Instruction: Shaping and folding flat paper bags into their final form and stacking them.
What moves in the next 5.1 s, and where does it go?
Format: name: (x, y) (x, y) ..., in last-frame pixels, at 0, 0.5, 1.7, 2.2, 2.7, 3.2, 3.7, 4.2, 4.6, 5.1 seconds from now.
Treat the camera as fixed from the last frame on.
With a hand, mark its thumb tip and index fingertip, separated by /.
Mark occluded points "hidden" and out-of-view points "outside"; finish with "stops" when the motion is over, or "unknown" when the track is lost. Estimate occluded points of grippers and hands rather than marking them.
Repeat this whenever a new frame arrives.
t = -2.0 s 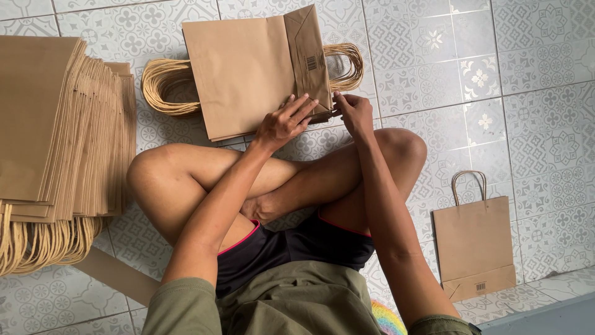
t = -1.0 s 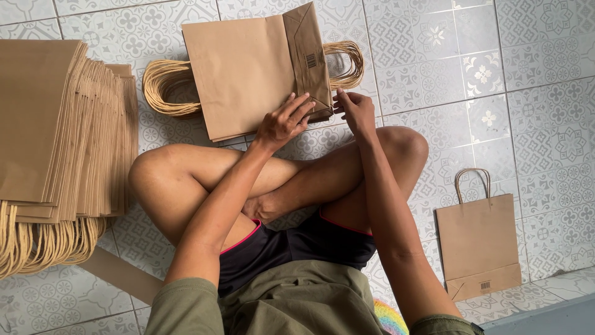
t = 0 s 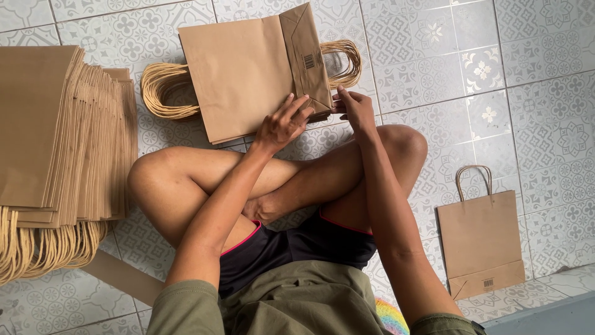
stack of brown paper bags: (255, 78) (255, 78) (255, 76) (254, 78) (255, 77) (254, 77) (256, 75) (258, 75) (262, 73) (269, 72)
left hand: (304, 115)/(311, 107) (304, 114)/(310, 108) (305, 114)/(310, 107) (304, 113)/(308, 108) (305, 113)/(309, 107) (305, 113)/(308, 105) (306, 112)/(307, 102) (304, 110)/(307, 98) (308, 108)/(309, 98) (305, 105)/(306, 90)
right hand: (340, 85)/(335, 97) (340, 84)/(335, 97) (344, 81)/(335, 92) (336, 87)/(334, 98) (339, 83)/(333, 92) (337, 85)/(335, 92) (341, 81)/(339, 83) (337, 84)/(338, 84) (343, 75)/(336, 75) (333, 90)/(332, 93)

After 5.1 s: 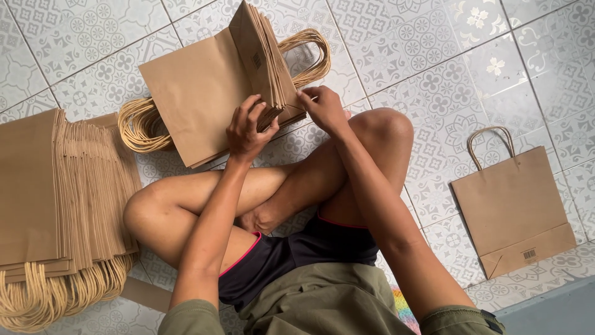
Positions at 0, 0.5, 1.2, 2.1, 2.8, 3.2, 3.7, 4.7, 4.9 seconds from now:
left hand: (272, 115)/(264, 103) (273, 113)/(257, 103) (272, 114)/(256, 104) (269, 114)/(249, 103) (270, 114)/(249, 102) (271, 116)/(254, 103) stops
right hand: (296, 93)/(301, 94) (293, 103)/(293, 91) (292, 106)/(292, 98) (285, 124)/(279, 106) (290, 105)/(290, 99) (281, 108)/(278, 81) (279, 114)/(276, 83) (288, 108)/(281, 93) (286, 98)/(282, 96)

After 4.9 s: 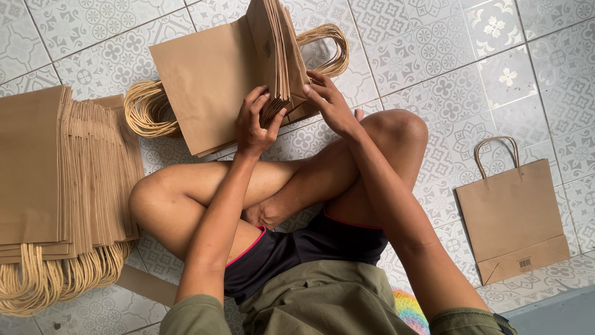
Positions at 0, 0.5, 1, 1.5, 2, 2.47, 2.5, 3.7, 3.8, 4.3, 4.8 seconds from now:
right hand: (301, 91)/(296, 89) (291, 109)/(291, 80) (288, 108)/(288, 80) (290, 107)/(291, 77) (288, 106)/(290, 87) (288, 107)/(291, 88) (288, 107)/(291, 88) (287, 106)/(293, 89) (287, 107)/(294, 90) (288, 106)/(294, 89) (293, 102)/(297, 90)

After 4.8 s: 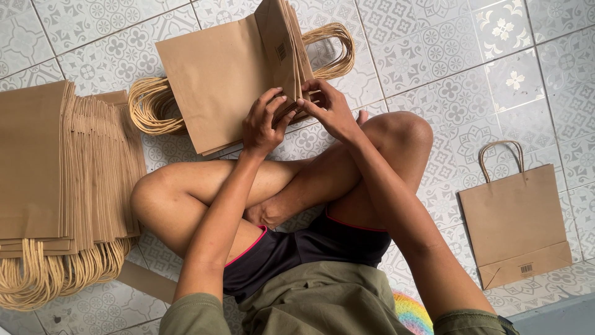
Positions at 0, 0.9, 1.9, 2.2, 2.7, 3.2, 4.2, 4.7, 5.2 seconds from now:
brown paper bag with handles: (226, 74) (242, 87) (202, 136) (217, 95) (240, 89) (251, 88) (249, 77) (253, 83) (248, 76)
stack of brown paper bags: (239, 79) (239, 95) (128, 217) (128, 217) (128, 217) (128, 217) (185, 86) (209, 85) (199, 66)
left hand: (293, 111)/(285, 98) (298, 129)/(299, 115) (220, 83)/(189, 22) (135, 30)/(161, 30) (148, 76)/(160, 81) (200, 104)/(188, 100) (194, 98)/(180, 87) (200, 72)/(198, 104) (190, 56)/(197, 84)
right hand: (299, 102)/(303, 89) (315, 110)/(327, 101) (287, 98)/(276, 72) (362, 114)/(329, 68) (332, 70)/(330, 55) (343, 42)/(354, 19) (297, 68)/(312, 46) (289, 47)/(317, 68) (276, 31)/(305, 54)

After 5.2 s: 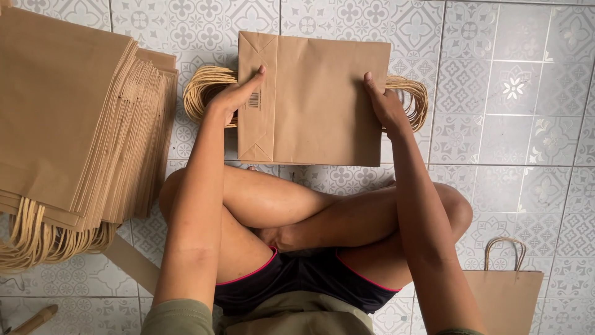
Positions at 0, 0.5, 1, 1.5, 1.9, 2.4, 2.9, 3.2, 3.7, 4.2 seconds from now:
brown paper bag with handles: (312, 100) (311, 94) (309, 103) (309, 99) (304, 97) (309, 104) (309, 107) (309, 108) (248, 136) (248, 136)
stack of brown paper bags: (311, 104) (305, 99) (300, 108) (295, 100) (292, 99) (304, 108) (309, 111) (308, 113) (256, 141) (256, 141)
brown paper bag with handles: (50, 106) (50, 106) (50, 106) (50, 106) (50, 106) (50, 106) (50, 106) (50, 106) (50, 106) (72, 107)
left hand: (271, 64)/(254, 84) (264, 79)/(241, 97) (312, 178)/(294, 177) (313, 176)/(292, 180) (314, 178)/(297, 174) (247, 101)/(238, 110) (256, 96)/(246, 111) (258, 100)/(248, 105) (31, 204)/(33, 198) (34, 221)/(10, 216)
right hand: (362, 72)/(369, 97) (363, 75)/(379, 106) (276, 55)/(291, 32) (236, 49)/(264, 43) (233, 44)/(255, 17) (401, 87)/(402, 101) (365, 93)/(380, 109) (363, 95)/(377, 114) (301, 63)/(317, 75) (142, 31)/(158, 14)

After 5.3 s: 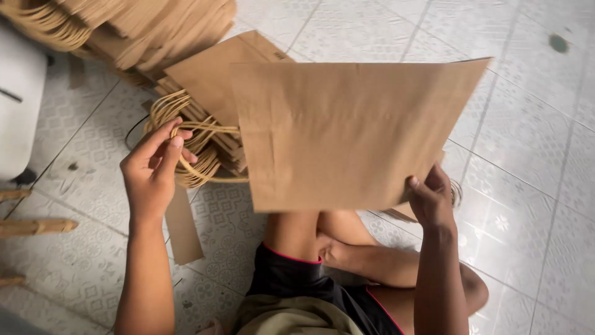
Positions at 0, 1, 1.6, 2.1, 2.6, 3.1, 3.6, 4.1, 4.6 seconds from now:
brown paper bag with handles: (346, 135) (417, 230) (376, 253) (373, 264) (509, 262) (433, 239) (384, 265) (385, 269) (377, 264)
left hand: (177, 141)/(177, 122) (254, 157)/(243, 160) (230, 129)/(225, 136) (228, 128)/(230, 125) unknown
right hand: (407, 179)/(415, 156) (453, 301)/(456, 281) outside/(436, 327) outside (460, 325)/(475, 320) outside/(405, 291) outside/(472, 307) outside outside

